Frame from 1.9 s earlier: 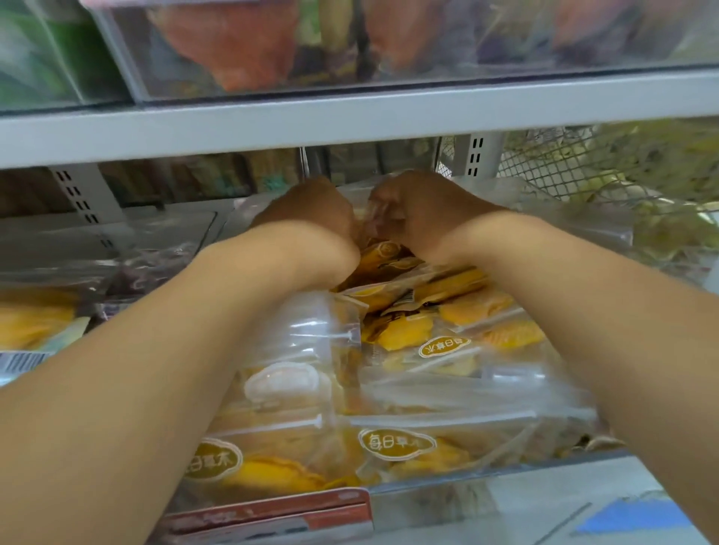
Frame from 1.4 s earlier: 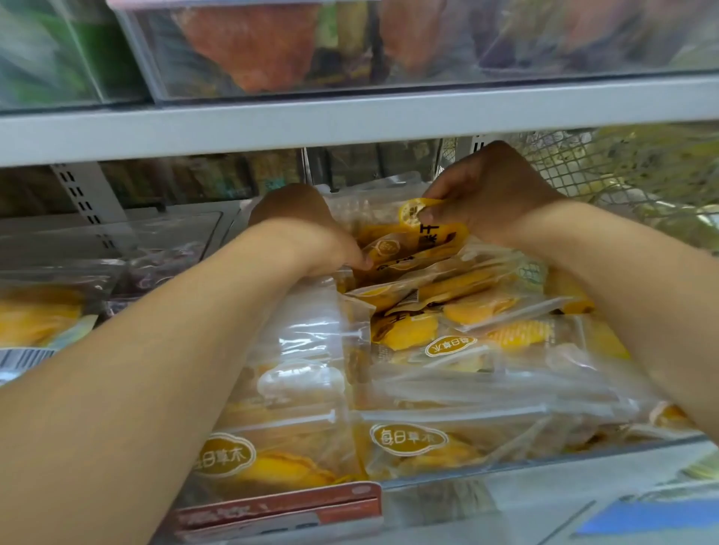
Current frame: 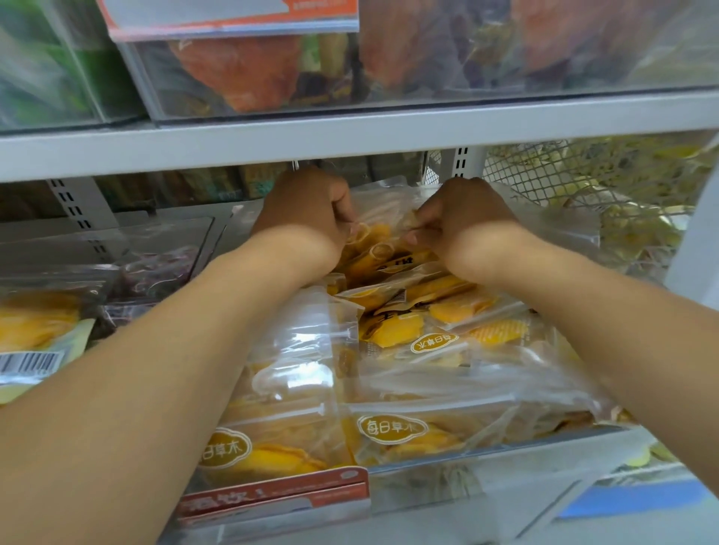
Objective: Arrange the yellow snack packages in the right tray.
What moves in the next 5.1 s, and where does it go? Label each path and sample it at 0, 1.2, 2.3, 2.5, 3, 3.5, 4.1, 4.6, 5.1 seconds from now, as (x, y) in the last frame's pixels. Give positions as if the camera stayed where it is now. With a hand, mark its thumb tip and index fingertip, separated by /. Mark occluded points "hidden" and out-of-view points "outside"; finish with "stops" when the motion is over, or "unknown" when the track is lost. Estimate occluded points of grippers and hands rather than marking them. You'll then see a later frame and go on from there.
clear pouch of dried mango: (380, 242) (392, 239) (398, 226) stops
clear pouch of dried mango: (388, 288) (388, 288) (414, 280) (413, 286) (407, 262) (430, 257) (420, 253) (428, 274) (419, 259)
left hand: (351, 221)/(356, 222) (363, 225)/(364, 234) (419, 284)/(405, 211) (388, 310)/(408, 211) (419, 290)/(410, 208) (414, 267)/(407, 222) (409, 283)/(394, 249) (397, 289)/(405, 264) (419, 278)/(401, 247)
right hand: (412, 232)/(411, 236) (407, 268)/(431, 247) (451, 254)/(423, 254) (430, 307)/(421, 248) (430, 247)/(418, 249) (463, 263)/(469, 267) (449, 234)/(464, 253) (478, 277)/(458, 245) (451, 258)/(419, 215)

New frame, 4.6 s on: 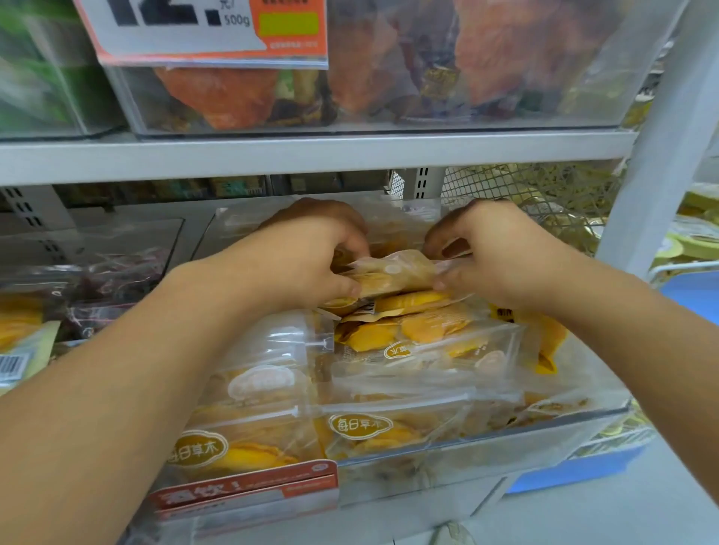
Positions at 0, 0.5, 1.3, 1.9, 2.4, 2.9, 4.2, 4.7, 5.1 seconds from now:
clear pouch of dried mango: (391, 275) (382, 262) (369, 256) (350, 275) (352, 293) (354, 296) (367, 283) (345, 288) (344, 282)
left hand: (363, 290)/(370, 267) (382, 279)/(367, 251) (364, 286)/(371, 221) (328, 238)/(355, 246) (331, 269)/(339, 258) (331, 255)/(335, 252) unknown
right hand: (435, 278)/(418, 249) (411, 261)/(383, 223) (400, 243)/(389, 209) (385, 284)/(387, 256) (409, 281)/(402, 281) (381, 283)/(391, 283) (408, 273)/(431, 266) (352, 311)/(344, 230) (385, 277)/(371, 238)

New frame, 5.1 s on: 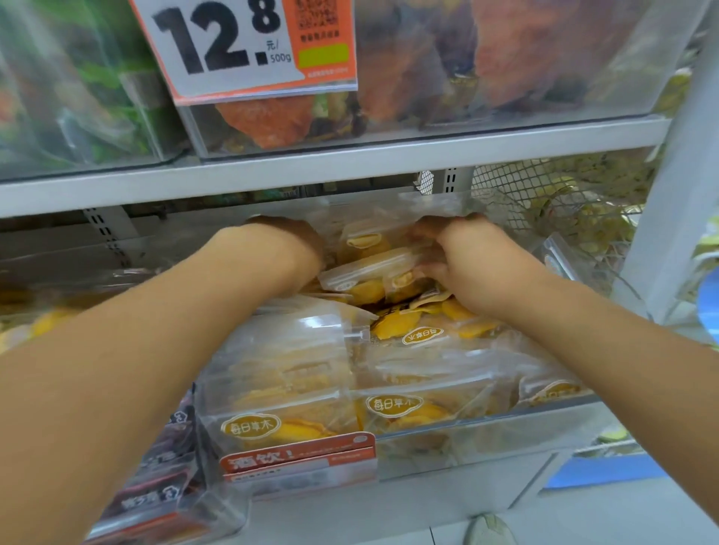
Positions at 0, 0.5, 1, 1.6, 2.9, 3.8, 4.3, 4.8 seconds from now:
clear pouch of dried mango: (376, 278) (381, 284) (378, 275) (384, 268) (394, 276) (402, 273) (398, 278) hidden
clear pouch of dried mango: hidden hidden hidden hidden (421, 305) (434, 288) (432, 294) (408, 292)
right hand: (416, 272)/(401, 235) (398, 288)/(419, 233) (402, 270)/(391, 267) (401, 263)/(417, 261) (417, 323)/(420, 271) (510, 257)/(487, 255) (471, 281)/(454, 282) (441, 272)/(422, 259)

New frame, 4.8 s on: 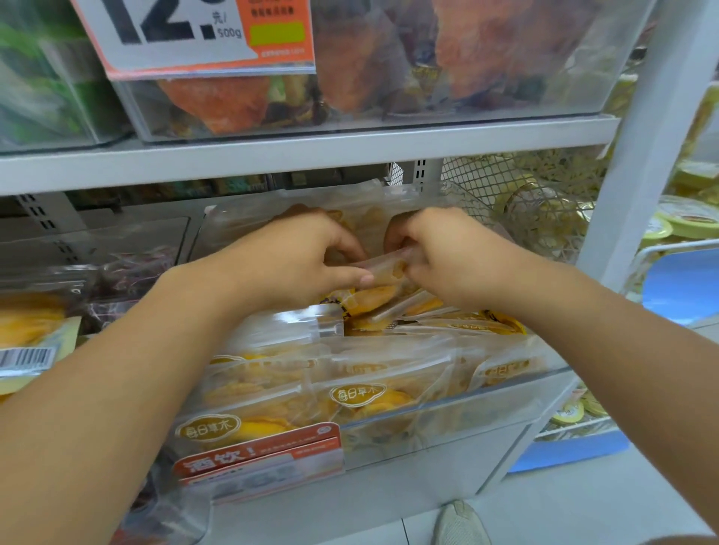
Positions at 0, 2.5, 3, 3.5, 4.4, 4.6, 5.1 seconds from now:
clear pouch of dried mango: (383, 400) hidden (386, 406) (379, 402) (379, 402) (379, 402) (397, 416)
clear pouch of dried mango: (374, 287) (354, 268) (354, 268) hidden hidden hidden hidden
clear pouch of dried mango: (373, 326) (368, 332) (369, 320) (368, 324) (379, 304) (370, 294) (354, 299)
right hand: (408, 266)/(390, 253) (361, 337)/(353, 316) (377, 332)/(362, 302) (362, 349)/(351, 307) (370, 268)/(403, 248) (362, 359)/(364, 367) (365, 383)/(306, 326)

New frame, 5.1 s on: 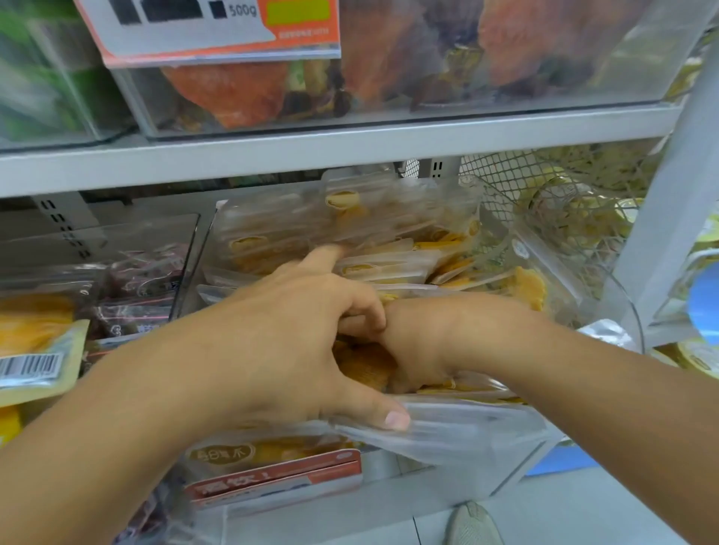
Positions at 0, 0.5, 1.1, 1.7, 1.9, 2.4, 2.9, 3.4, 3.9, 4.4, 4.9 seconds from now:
clear pouch of dried mango: (421, 436) (411, 440) (411, 437) (405, 417) (406, 431) (401, 393) (415, 409) (407, 399) (401, 404) stops
clear pouch of dried mango: (359, 208) (359, 208) (359, 208) (359, 208) (359, 208) (359, 208) (359, 208) (359, 208) (375, 216) (364, 222) (386, 224)
clear pouch of dried mango: (376, 309) (371, 305) (358, 313) (385, 321) (387, 319) (384, 315) stops
left hand: (425, 437)/(403, 325) (416, 437)/(391, 262) (418, 429)/(403, 277) (389, 289)/(370, 304) (386, 285)/(372, 301) (349, 290)/(380, 307) (432, 404)/(420, 327) (482, 389)/(396, 324) (339, 207)/(341, 201) (317, 216)/(298, 208) (416, 271)/(366, 193)
right hand: (383, 392)/(320, 329) (357, 382)/(353, 356) (387, 352)/(390, 357) (396, 276)/(417, 277) (437, 460)/(410, 366) (428, 378)/(444, 372) (421, 403)/(404, 347) (469, 357)/(441, 331) (385, 199)/(378, 175) (412, 188)/(394, 202) (399, 266)/(429, 235)

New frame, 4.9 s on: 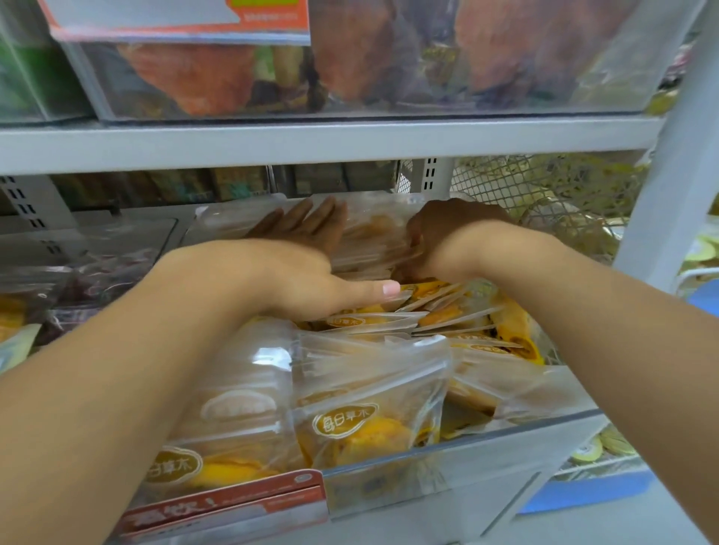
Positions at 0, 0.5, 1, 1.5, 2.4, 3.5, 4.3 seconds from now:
clear pouch of dried mango: (365, 230) (353, 225) (343, 225) (343, 225) hidden hidden hidden
clear pouch of dried mango: hidden hidden (391, 233) (404, 237) (429, 245) (414, 242) (411, 238)
left hand: (397, 281)/(350, 203) (393, 267)/(360, 194) (308, 264)/(310, 261) (328, 254)/(338, 255) (373, 251)/(366, 258) (396, 225)/(353, 234) (378, 259)/(366, 268)
right hand: (382, 279)/(416, 250) (379, 274)/(379, 269) (419, 256)/(410, 248) (382, 257)/(366, 260) (443, 303)/(425, 220) (449, 219)/(448, 208) (470, 257)/(462, 248)

